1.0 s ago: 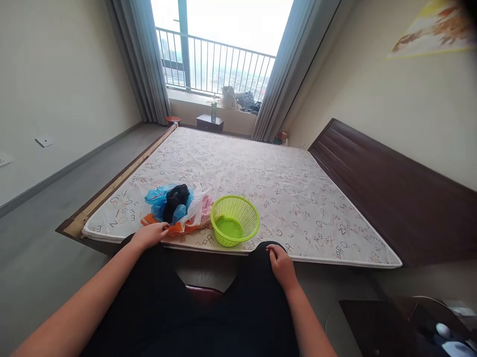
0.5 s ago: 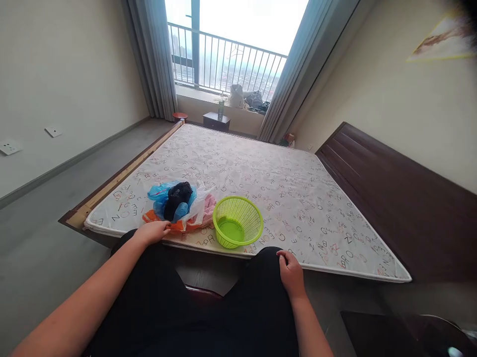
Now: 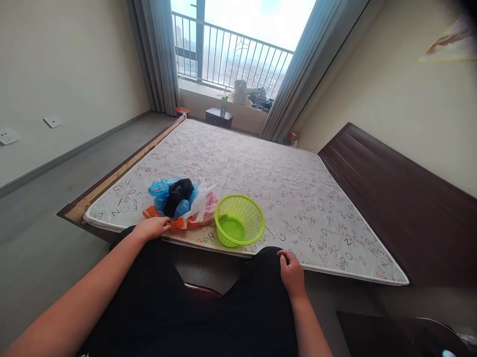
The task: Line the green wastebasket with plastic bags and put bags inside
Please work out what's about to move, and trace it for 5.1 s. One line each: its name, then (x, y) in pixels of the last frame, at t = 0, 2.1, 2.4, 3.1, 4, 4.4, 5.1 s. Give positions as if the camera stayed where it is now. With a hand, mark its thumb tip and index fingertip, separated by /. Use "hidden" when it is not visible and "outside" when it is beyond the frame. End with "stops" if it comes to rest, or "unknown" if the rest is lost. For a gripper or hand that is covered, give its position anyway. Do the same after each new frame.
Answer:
black plastic bag: (179, 195) (126, 192) stops
blue drawstring plastic bag: (161, 191) (161, 191) (169, 196) (178, 248) (229, 301) (233, 280) (259, 210)
left hand: (170, 226)/(171, 223) (144, 190)/(139, 195) (163, 188)/(156, 189) (194, 316)/(197, 323) (233, 272)/(236, 245) (192, 245)/(202, 233) (224, 170)/(223, 171)
right hand: (282, 255)/(278, 254) (278, 254)/(276, 253) (279, 254)/(277, 254) (219, 256)/(216, 241) (248, 274)/(238, 253) (277, 257)/(269, 247) (316, 194)/(309, 198)

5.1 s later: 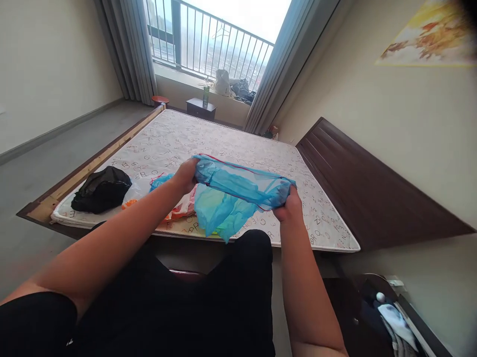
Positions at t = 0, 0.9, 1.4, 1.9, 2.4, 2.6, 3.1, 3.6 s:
blue drawstring plastic bag: (235, 194) (235, 207) (230, 224) (220, 213) (218, 216) (218, 215) (222, 213) (215, 221)
left hand: (204, 160)/(203, 162) (210, 187)/(211, 189) (208, 205)/(211, 198) unknown
right hand: (285, 180)/(280, 184) (274, 210)/(261, 208) (261, 225)/(252, 222) (255, 215)/(253, 213) (246, 219)/(248, 217) (248, 216)/(249, 215) (246, 206)/(248, 206) (237, 200)/(237, 202)

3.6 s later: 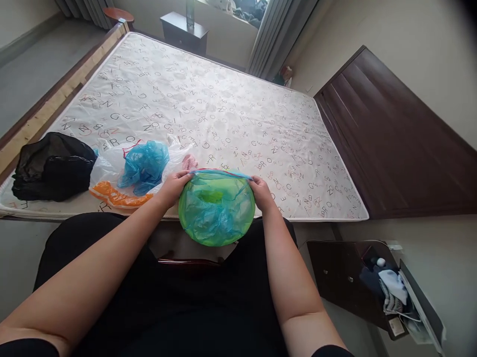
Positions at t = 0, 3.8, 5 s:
blue drawstring plastic bag: (217, 205) (232, 206) (234, 201)
green plastic wastebasket: (217, 206) (224, 202) (227, 199)
left hand: (196, 175)/(197, 175) (207, 195)/(213, 177) (208, 196)/(211, 176)
right hand: (246, 180)/(244, 181) (215, 194)/(213, 198) (219, 219)/(220, 211)

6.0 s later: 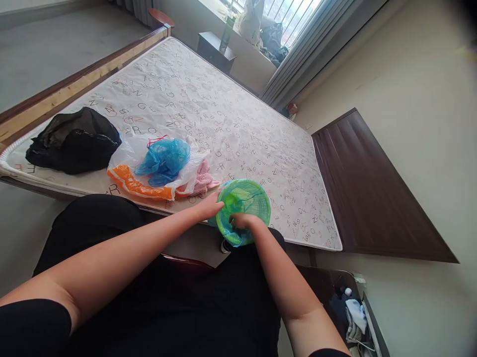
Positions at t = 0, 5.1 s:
blue drawstring plastic bag: (242, 214) (234, 200)
green plastic wastebasket: (243, 211) (235, 198)
left hand: (223, 204)/(231, 187) (242, 222)/(233, 216)
right hand: (231, 224)/(229, 223) (254, 206)/(250, 201)

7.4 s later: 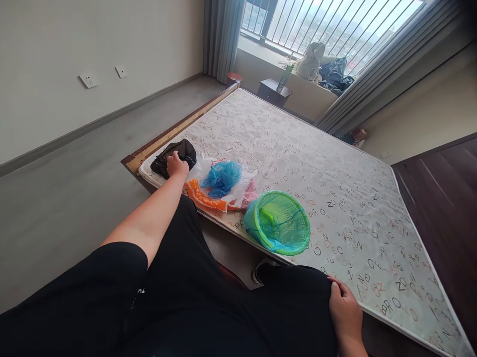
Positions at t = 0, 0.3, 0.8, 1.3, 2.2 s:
black plastic bag: (175, 157) (174, 156) (173, 159) (161, 157) hidden
left hand: (182, 163)/(177, 153) (189, 165)/(181, 156) (177, 155)/(174, 154) (158, 157)/(160, 148) unknown

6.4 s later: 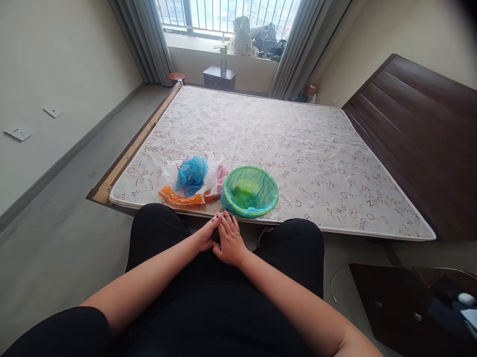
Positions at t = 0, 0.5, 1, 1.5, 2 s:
left hand: (222, 215)/(229, 216) (218, 227)/(222, 232) unknown
right hand: (215, 242)/(214, 219) (208, 248)/(202, 245) (212, 233)/(204, 224) (219, 228)/(218, 230) (236, 215)/(236, 222)

